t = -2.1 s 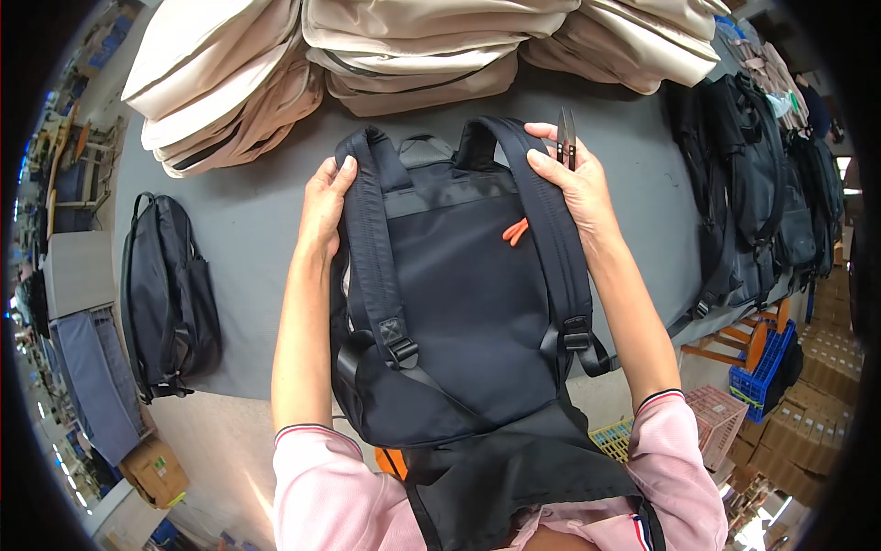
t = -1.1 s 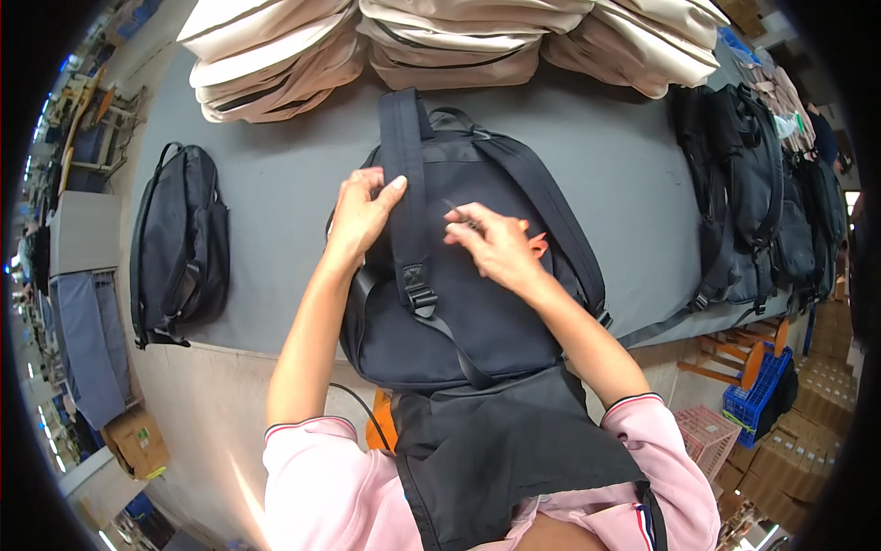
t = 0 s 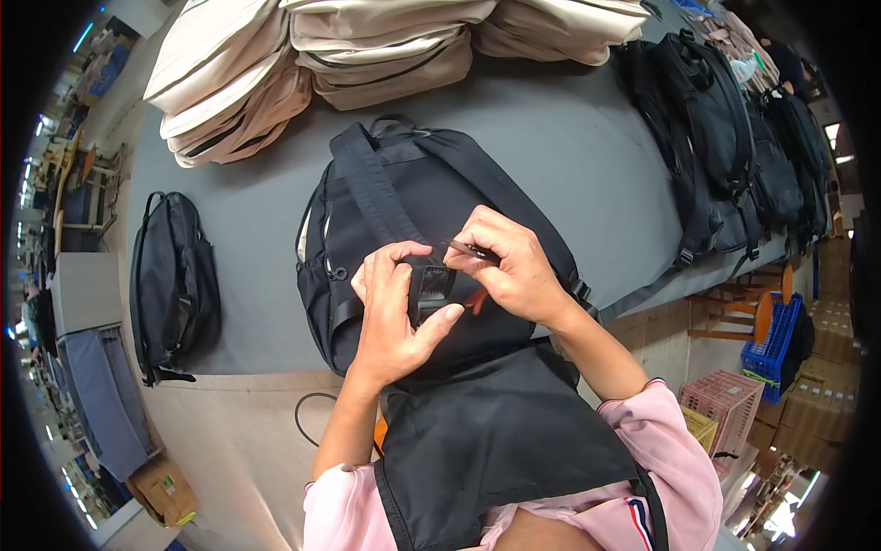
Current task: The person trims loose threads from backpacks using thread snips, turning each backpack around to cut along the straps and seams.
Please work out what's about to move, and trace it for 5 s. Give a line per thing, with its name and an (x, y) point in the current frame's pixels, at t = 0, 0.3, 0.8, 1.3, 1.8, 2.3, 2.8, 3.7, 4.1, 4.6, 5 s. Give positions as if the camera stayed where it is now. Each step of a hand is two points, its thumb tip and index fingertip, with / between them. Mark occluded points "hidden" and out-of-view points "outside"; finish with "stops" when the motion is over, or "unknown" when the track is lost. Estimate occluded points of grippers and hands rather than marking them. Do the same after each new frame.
thread snips with orange cord: (472, 251) (500, 282) (495, 264) (491, 270) (498, 269) (468, 284) (457, 291) (445, 243) (475, 274) (467, 285) (471, 286)
left hand: (460, 311)/(428, 268) (470, 297)/(436, 259) (485, 300)/(442, 250) (486, 309)/(447, 269) (445, 287)/(428, 261) (441, 293)/(433, 279) (439, 299)/(441, 286) (459, 341)/(437, 332) (447, 314)/(434, 284) (454, 318)/(442, 286) (456, 315)/(446, 282)
right hand: (460, 260)/(457, 256) (482, 294)/(489, 293) (491, 274)/(496, 251) (487, 276)/(492, 256) (491, 279)/(495, 258) (468, 291)/(470, 267) (463, 297)/(464, 274) (421, 255)/(406, 260) (465, 283)/(467, 258) (478, 290)/(469, 269) (486, 290)/(473, 270)

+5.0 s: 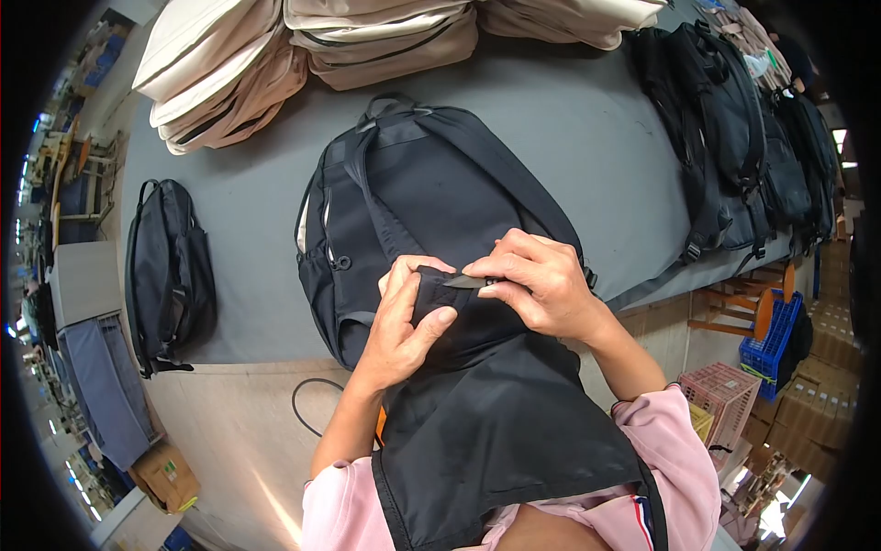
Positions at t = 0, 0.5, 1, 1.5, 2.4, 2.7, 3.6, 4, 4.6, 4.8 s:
thread snips with orange cord: (475, 282) (484, 270) (464, 280) (514, 267) (500, 235) (510, 254) (532, 247) (521, 261) (502, 267) (499, 267)
left hand: (458, 314)/(448, 277) (449, 317)/(444, 279) (458, 338)/(448, 280) (478, 282)/(457, 238) (478, 274)/(462, 261) (466, 264)/(453, 259) (450, 259)/(469, 255) (468, 271)/(466, 260) (480, 273)/(475, 247) (481, 276)/(475, 252)
right hand: (490, 287)/(477, 266) (491, 280)/(479, 258) (477, 284)/(462, 263) (475, 272)/(494, 252) (481, 247)/(487, 238) (490, 258)/(492, 247) (503, 256)/(490, 237) (500, 263)/(501, 225) (497, 274)/(509, 255) (499, 273)/(510, 257)

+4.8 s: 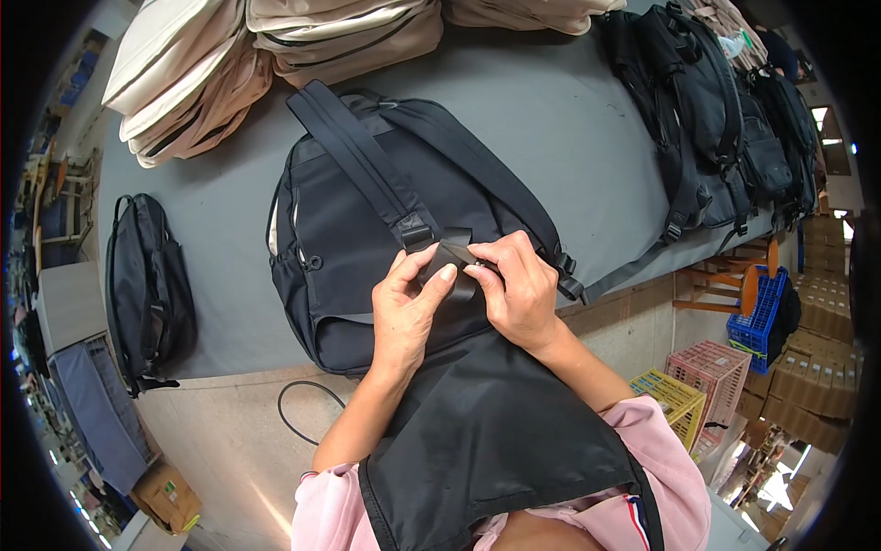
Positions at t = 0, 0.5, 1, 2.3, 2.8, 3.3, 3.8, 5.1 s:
dark navy backpack: (405, 234) (403, 235) (406, 234) (409, 234) (371, 245) (356, 263) (376, 217) (433, 190)
thread snips with orange cord: (469, 258) (484, 257) (484, 239) (470, 254) (468, 278) (372, 346) (446, 265) (487, 314)
left hand: (452, 269)/(445, 244) (452, 277)/(453, 250) (452, 271)/(447, 252) (440, 263)/(444, 251) (421, 281)/(426, 260) (326, 321)/(330, 347) (356, 293)/(382, 316) (434, 285)/(442, 304)
right hand: (471, 264)/(480, 247) (483, 268)/(470, 236) (461, 253)/(470, 262) (469, 259)/(475, 245) (446, 279)/(439, 256) (366, 351)/(362, 342) (419, 262)/(426, 265) (501, 302)/(485, 282)

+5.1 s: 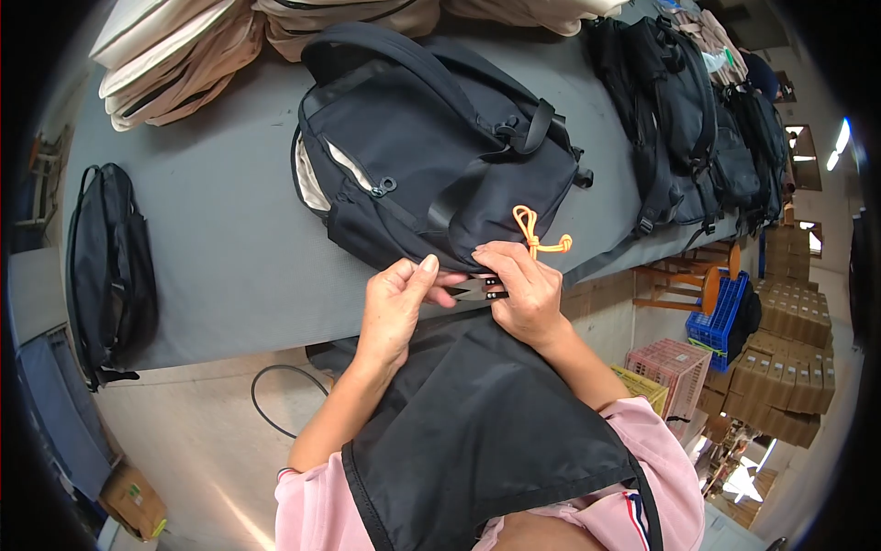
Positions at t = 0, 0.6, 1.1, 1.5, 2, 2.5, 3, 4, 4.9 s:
dark navy backpack: (434, 158) (459, 159) (480, 160) (493, 162) (494, 165) (492, 163) (491, 166) (477, 170) (441, 182)
thread snips with orange cord: (482, 288) (511, 284) (551, 288) (541, 291) (544, 293) (558, 291) (546, 293) (543, 271) (573, 229)
left hand: (431, 256)/(436, 277) (443, 262)/(447, 253) (489, 272)/(485, 279) (498, 266)/(494, 280) (502, 270)/(492, 284) (501, 270)/(490, 283) (499, 276)/(491, 288) (496, 254)/(490, 251) (466, 238)/(475, 223)
right hand: (495, 277)/(483, 254) (509, 270)/(506, 249) (545, 303)/(560, 272) (539, 307)/(555, 281) (542, 307)/(555, 285) (549, 302)/(561, 282) (542, 307)/(552, 284) (547, 283)/(554, 264) (555, 218)/(544, 219)

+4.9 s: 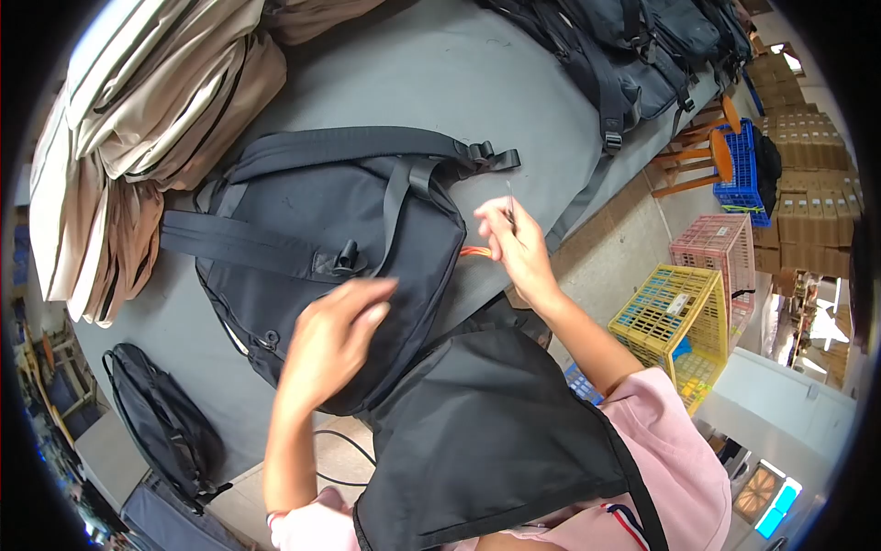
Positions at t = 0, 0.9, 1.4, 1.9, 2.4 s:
dark navy backpack: (330, 269) (346, 270) stops
thread snips with orange cord: (511, 211) (463, 242) (469, 234) (467, 243) (470, 234)
left hand: (380, 308)/(386, 282) (417, 199)/(404, 208) (410, 204)/(405, 212) (417, 208)/(410, 217) (421, 208)/(411, 217)
right hand: (482, 212)/(475, 216) (434, 278)/(442, 247) (478, 248)/(470, 215) (482, 248)/(466, 223) (458, 248)/(450, 220)

